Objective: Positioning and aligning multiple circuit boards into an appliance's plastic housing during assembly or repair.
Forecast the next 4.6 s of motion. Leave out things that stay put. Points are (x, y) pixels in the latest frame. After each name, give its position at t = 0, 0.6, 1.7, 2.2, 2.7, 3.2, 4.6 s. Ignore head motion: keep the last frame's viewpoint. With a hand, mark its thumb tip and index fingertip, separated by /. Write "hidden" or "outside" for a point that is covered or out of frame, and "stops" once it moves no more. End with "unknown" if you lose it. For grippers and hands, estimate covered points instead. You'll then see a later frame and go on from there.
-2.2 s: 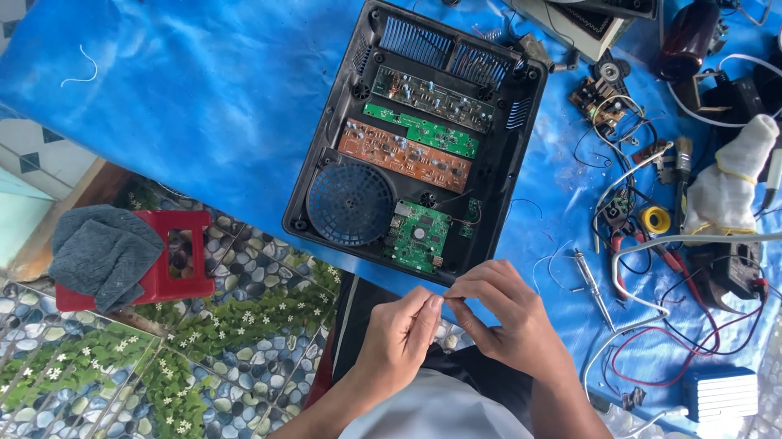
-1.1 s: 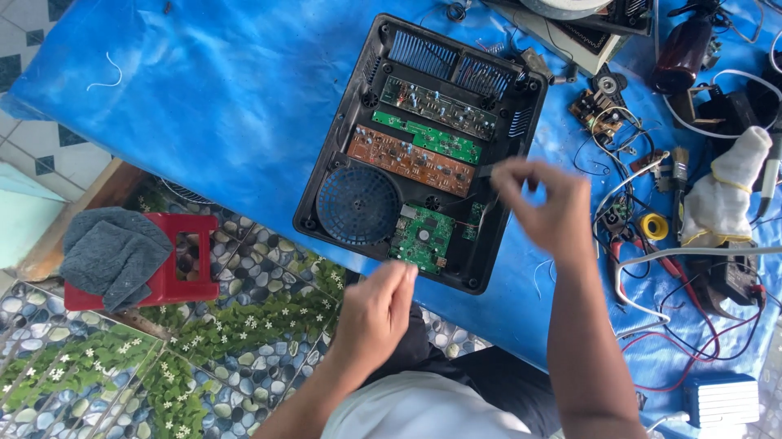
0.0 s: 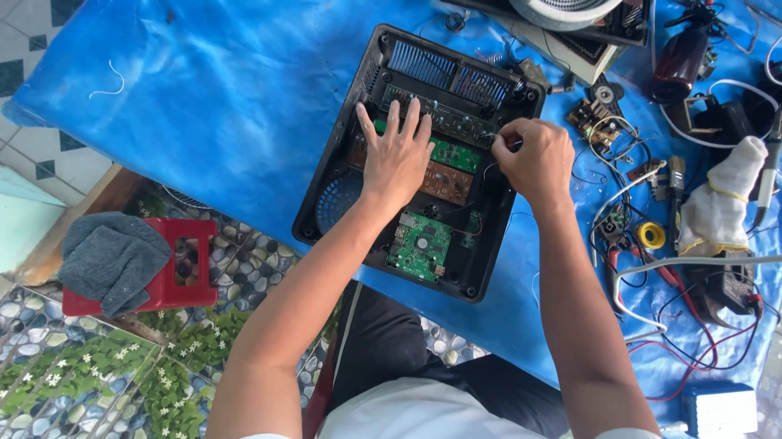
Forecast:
short thin white wire: (494, 165) (492, 167) (480, 170) (479, 166) (480, 171) (480, 172) (482, 220)
left hand: (433, 144)/(427, 121) (428, 140)/(426, 122) (429, 139)/(426, 121) (428, 140)/(426, 120) (430, 144)/(426, 115) (431, 143)/(427, 115) (475, 229)/(479, 208)
right hand: (502, 140)/(503, 139) (500, 143)/(501, 143) (482, 143)/(481, 140) (490, 138)/(491, 138) (493, 143)/(493, 146) (494, 144)/(495, 144) (486, 220)/(491, 223)

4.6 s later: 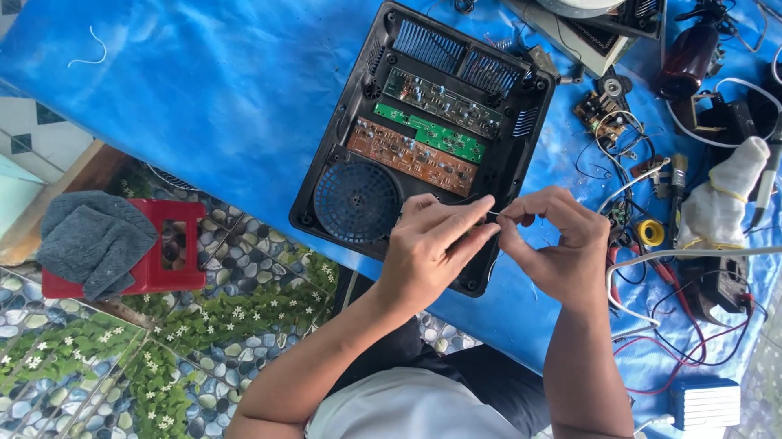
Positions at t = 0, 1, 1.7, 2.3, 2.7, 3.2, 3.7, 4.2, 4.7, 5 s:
short thin white wire: (495, 215) (490, 242) (482, 260) (525, 170) (490, 150) (486, 145) (484, 143) (487, 144) stops
left hand: (487, 224)/(495, 202) (473, 247)/(488, 238) (465, 258)/(478, 254) (377, 197)/(389, 185) (440, 141)/(437, 105) (446, 146)/(424, 122) (448, 140)/(424, 112) stops
right hand: (498, 215)/(504, 218) (495, 241)/(498, 242) (493, 252)/(490, 261) (538, 173)/(534, 178) (505, 119)/(503, 120) stops

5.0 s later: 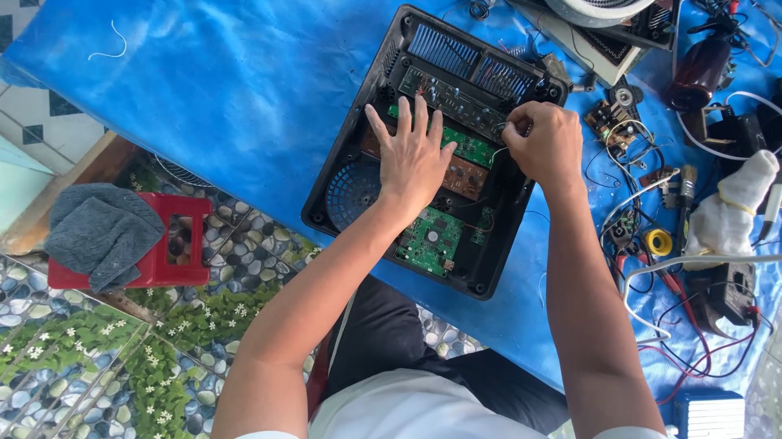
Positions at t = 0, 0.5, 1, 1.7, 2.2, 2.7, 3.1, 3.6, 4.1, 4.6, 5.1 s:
short thin white wire: (501, 149) (496, 144) (490, 142) (499, 145) (496, 144) (490, 147) (489, 146) (489, 146) (485, 154) stops
left hand: (455, 142)/(438, 117) (456, 142)/(435, 120) (454, 141)/(435, 119) (450, 141)/(434, 119) (449, 142)/(435, 119) (448, 142)/(435, 119) (447, 142)/(435, 118) (446, 142)/(435, 119) (446, 142)/(434, 118) (446, 133)/(433, 98) (441, 122)/(448, 88)
right hand: (514, 124)/(511, 124) (511, 123)/(510, 123) (507, 122)/(509, 124) (507, 122)/(506, 121) (505, 119)/(507, 120) (502, 121)/(503, 125) stops

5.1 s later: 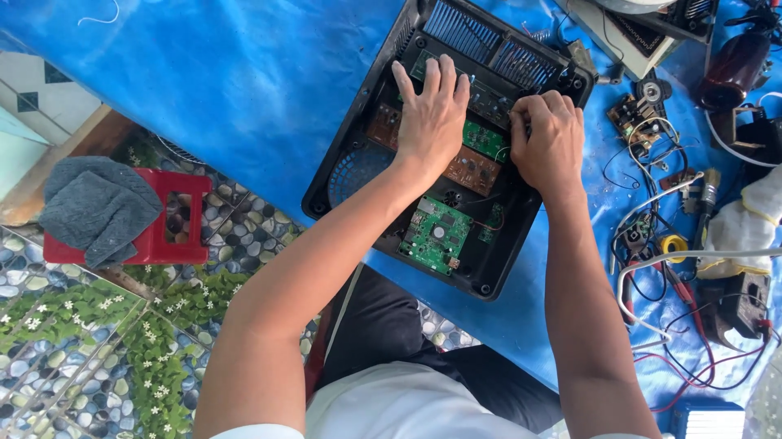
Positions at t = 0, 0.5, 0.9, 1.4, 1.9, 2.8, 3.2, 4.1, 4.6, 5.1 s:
short thin white wire: (503, 149) (500, 145) (501, 146) (499, 142) (495, 142) (513, 131) (518, 140) stops
right hand: (516, 114)/(518, 112) (515, 114)/(518, 116) (514, 115)/(517, 115) (517, 113)/(516, 115) (511, 119)/(509, 118) (507, 133)/(510, 131) (511, 136)/(515, 138) stops

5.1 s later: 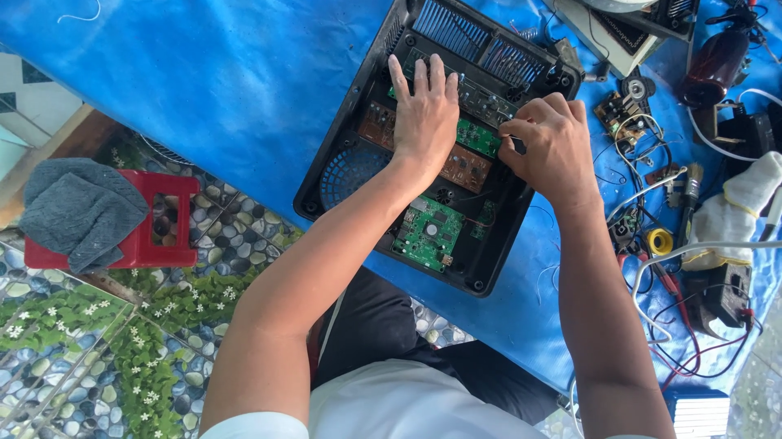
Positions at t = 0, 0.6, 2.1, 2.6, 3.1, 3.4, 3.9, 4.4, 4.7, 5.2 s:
short thin white wire: (510, 139) (507, 141) (510, 140) (499, 142) (499, 142) (500, 140) (498, 148) stops
right hand: (502, 135)/(503, 135) (499, 137)/(500, 136) (501, 140)/(505, 142) (499, 141)/(502, 140) (507, 142)/(501, 143) (501, 139)/(504, 139) (498, 149)/(501, 148) (491, 155)/(495, 147) stops

